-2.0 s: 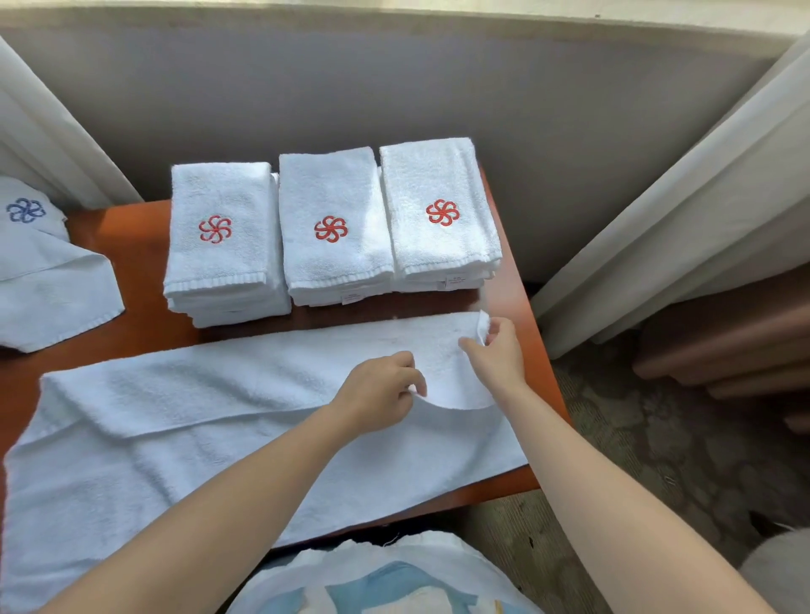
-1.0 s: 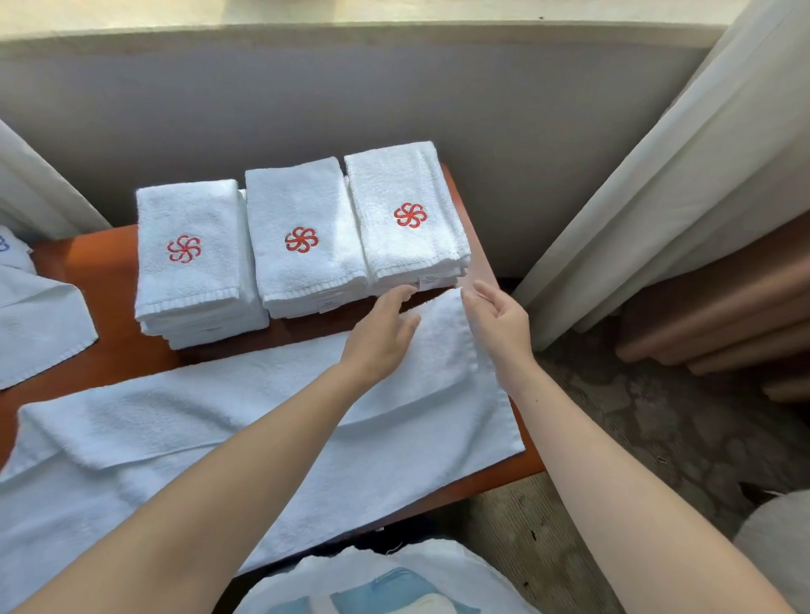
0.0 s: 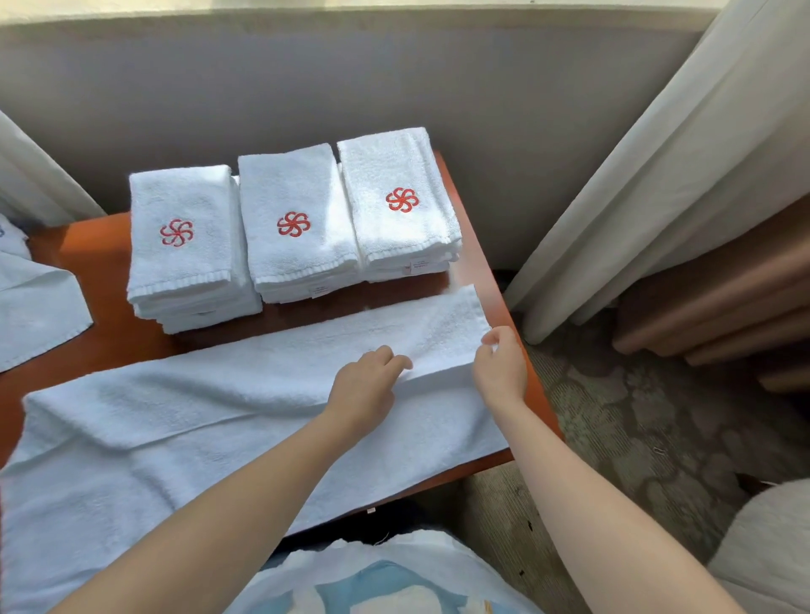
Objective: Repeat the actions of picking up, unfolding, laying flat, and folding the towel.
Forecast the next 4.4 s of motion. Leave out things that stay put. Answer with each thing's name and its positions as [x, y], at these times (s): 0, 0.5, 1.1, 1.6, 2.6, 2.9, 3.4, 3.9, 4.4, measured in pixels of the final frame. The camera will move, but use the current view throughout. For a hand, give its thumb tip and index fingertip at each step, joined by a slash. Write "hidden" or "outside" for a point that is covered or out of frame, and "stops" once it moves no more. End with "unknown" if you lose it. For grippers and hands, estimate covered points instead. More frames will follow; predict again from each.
white towel with red flower logo: [259, 424] [268, 425] [277, 417] [288, 408] [289, 400] [293, 428] [293, 428] [242, 431] [239, 432]
left hand: [375, 378]/[406, 358] [394, 385]/[424, 367] [405, 334]/[415, 319] [405, 320]/[397, 321] [410, 348]/[412, 313] [356, 360]/[356, 329] [183, 432]/[179, 394] [58, 449]/[74, 408] [70, 424]/[84, 398]
right hand: [491, 348]/[484, 338] [508, 348]/[498, 346] [490, 318]/[509, 295] [494, 298]/[494, 299] [468, 326]/[457, 307] [408, 343]/[394, 327] [254, 389]/[235, 376] [112, 424]/[91, 407] [137, 390]/[113, 377]

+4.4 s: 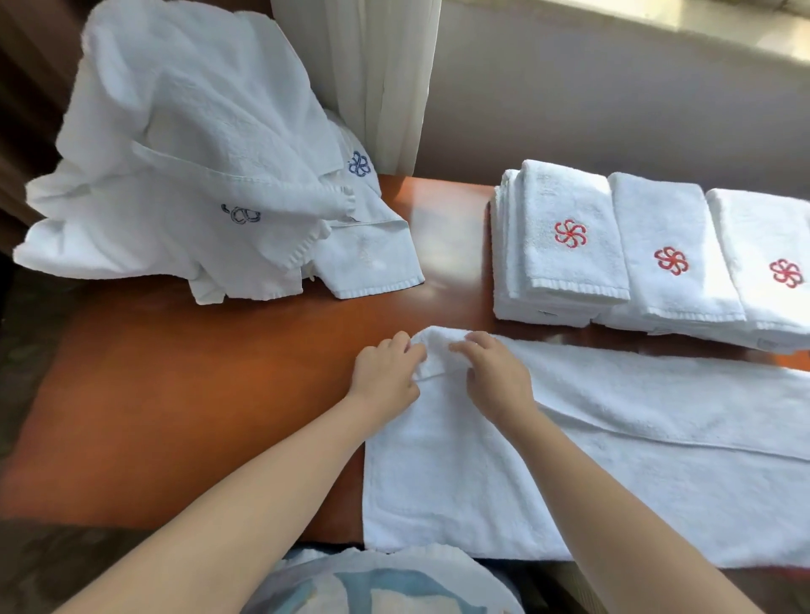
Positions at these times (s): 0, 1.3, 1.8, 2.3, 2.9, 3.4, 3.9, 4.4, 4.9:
white towel with red flower logo: [595, 449] [596, 449] [594, 450] [592, 449] [564, 434] [578, 438] [588, 452] [567, 472] [567, 468]
left hand: [410, 374]/[419, 353] [377, 312]/[380, 325] [366, 346]/[381, 335] [383, 336]/[381, 331] [406, 380]/[405, 330] [411, 461]/[409, 413] [394, 546]/[396, 484] [343, 542]/[356, 531] [343, 448]/[343, 447]
right hand: [483, 367]/[453, 344] [431, 379]/[439, 374] [418, 409]/[407, 401] [456, 395]/[454, 352] [443, 395]/[457, 349] [471, 458]/[465, 406] [485, 554]/[462, 486] [490, 552]/[464, 520] [514, 476]/[501, 464]

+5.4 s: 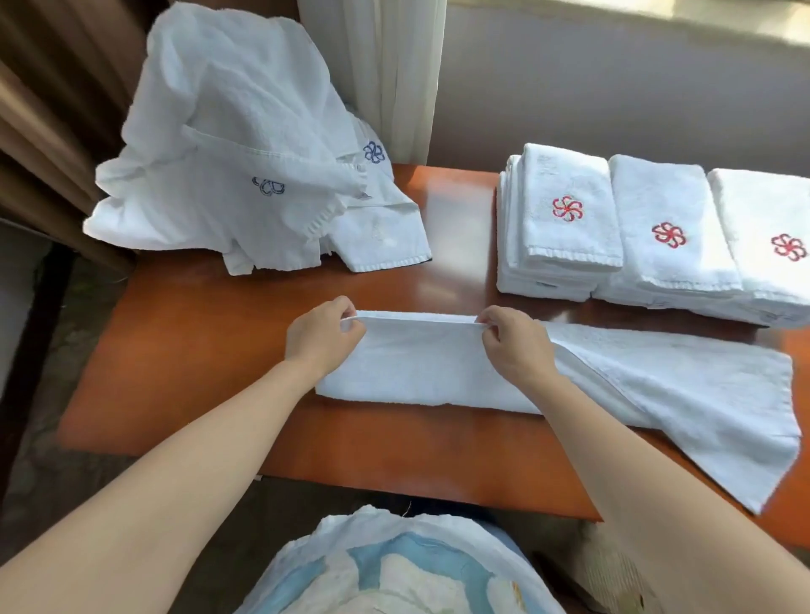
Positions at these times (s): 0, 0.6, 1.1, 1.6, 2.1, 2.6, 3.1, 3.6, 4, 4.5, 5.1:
white towel with red flower logo: [563, 373] [556, 365] [512, 388] [474, 391] [469, 396] [488, 391] [511, 391] [502, 388] [499, 388] [517, 392] [501, 391]
left hand: [353, 317]/[352, 322] [353, 310]/[352, 312] [293, 324]/[294, 314] [409, 367]/[423, 346] [520, 422]/[544, 412] [563, 422]/[581, 417] [590, 389]/[590, 396] [589, 364]/[605, 361] [640, 415]/[655, 384] [522, 385]/[521, 343] [359, 372]/[358, 332]
right hand: [496, 327]/[482, 322] [483, 323]/[474, 315] [426, 350]/[415, 331] [480, 402]/[478, 367] [605, 474]/[610, 439] [656, 505]/[634, 453] [713, 422]/[695, 411] [721, 392]/[724, 371] [722, 408]/[736, 374] [581, 386]/[575, 346] [418, 380]/[417, 333]

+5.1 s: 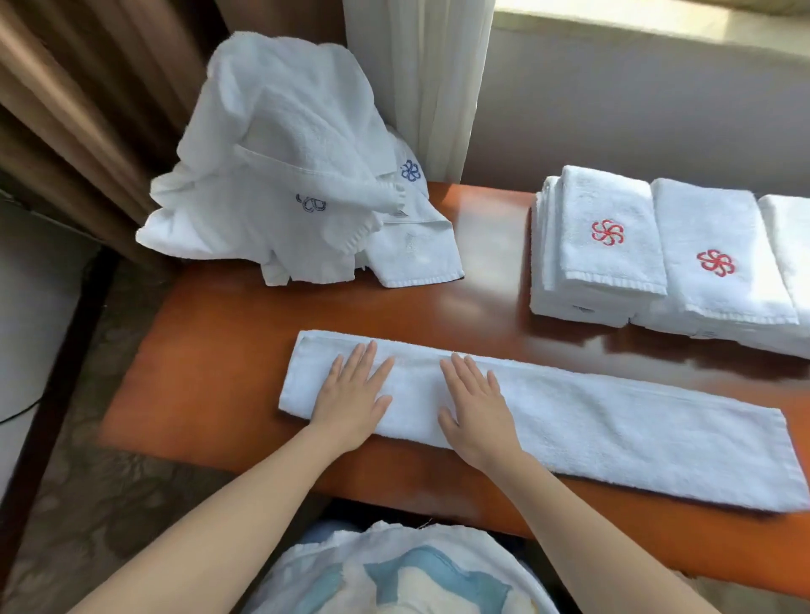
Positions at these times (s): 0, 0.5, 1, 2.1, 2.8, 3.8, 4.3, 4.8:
white towel with red flower logo: [532, 418] [505, 412] [512, 414] [603, 430] [612, 429] [599, 422] [608, 424] [570, 415]
left hand: [386, 389]/[387, 348] [307, 374]/[346, 339] [324, 378]/[312, 323] [523, 362]/[501, 343] [515, 384]/[539, 379] [491, 426]/[495, 365] [525, 407]/[522, 355] [692, 448]/[715, 406]
right hand: [446, 401]/[446, 353] [393, 391]/[404, 349] [398, 389]/[402, 351] [541, 359]/[505, 370] [568, 411]/[581, 374] [512, 414]/[537, 372] [555, 412]/[568, 369] [740, 458]/[775, 430]

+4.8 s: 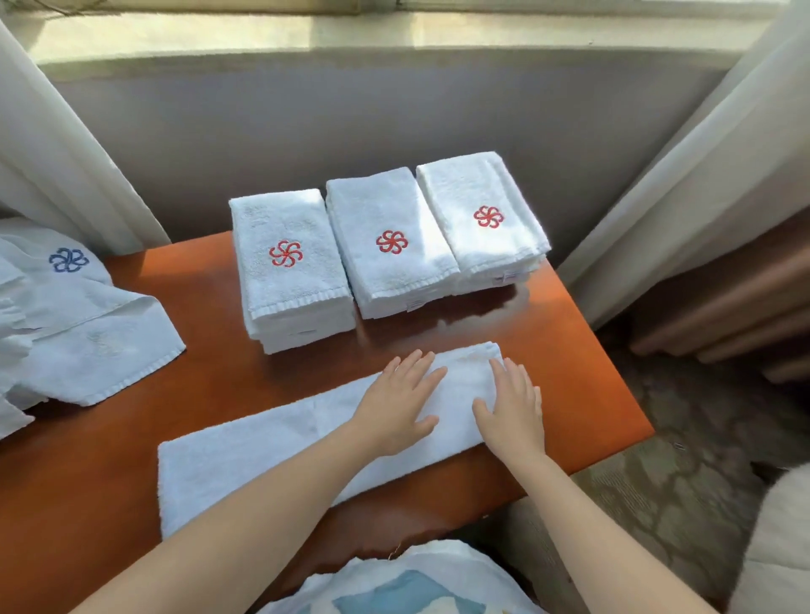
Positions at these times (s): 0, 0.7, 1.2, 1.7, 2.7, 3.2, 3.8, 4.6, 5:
white towel with red flower logo: [335, 437] [355, 432] [383, 431] [301, 473] [238, 487] [243, 482] [252, 481] [248, 494] [236, 523]
left hand: [437, 411]/[443, 363] [468, 363]/[485, 348] [464, 357]/[480, 350] [362, 376]/[378, 366] [142, 471]/[170, 437] [147, 468]/[173, 426] [176, 554]/[248, 429] [203, 521]/[224, 466] [197, 548]/[204, 467]
right hand: [478, 395]/[494, 357] [504, 400]/[510, 390] [485, 396]/[487, 382] [379, 433]/[380, 409] [150, 545]/[148, 510] [244, 476]/[256, 432] [227, 529]/[270, 422] [270, 507]/[311, 444] [254, 549]/[288, 466]

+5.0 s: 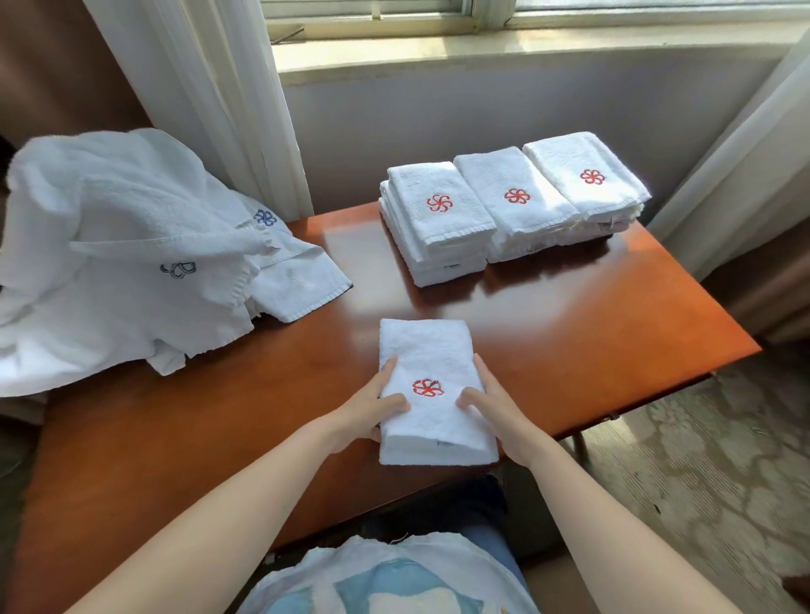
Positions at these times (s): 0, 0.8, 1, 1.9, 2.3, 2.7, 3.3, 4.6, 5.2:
white towel with red flower logo: [432, 390] [442, 259] [454, 213] [442, 182] [439, 189] [438, 195] [441, 181] stops
left hand: [410, 401]/[394, 355] [417, 287]/[401, 217] [434, 245]/[413, 176] [441, 212]/[410, 160] [440, 217]/[404, 174] [443, 223]/[404, 182] [438, 216]/[407, 190] [105, 296]/[70, 241] [95, 239]/[96, 238]
right hand: [455, 401]/[463, 353] [485, 281]/[478, 215] [506, 232]/[491, 170] [480, 187]/[463, 153] [476, 192]/[459, 158] [475, 199]/[457, 166] [478, 198]/[465, 167] [163, 265]/[113, 222] [150, 223]/[134, 212]

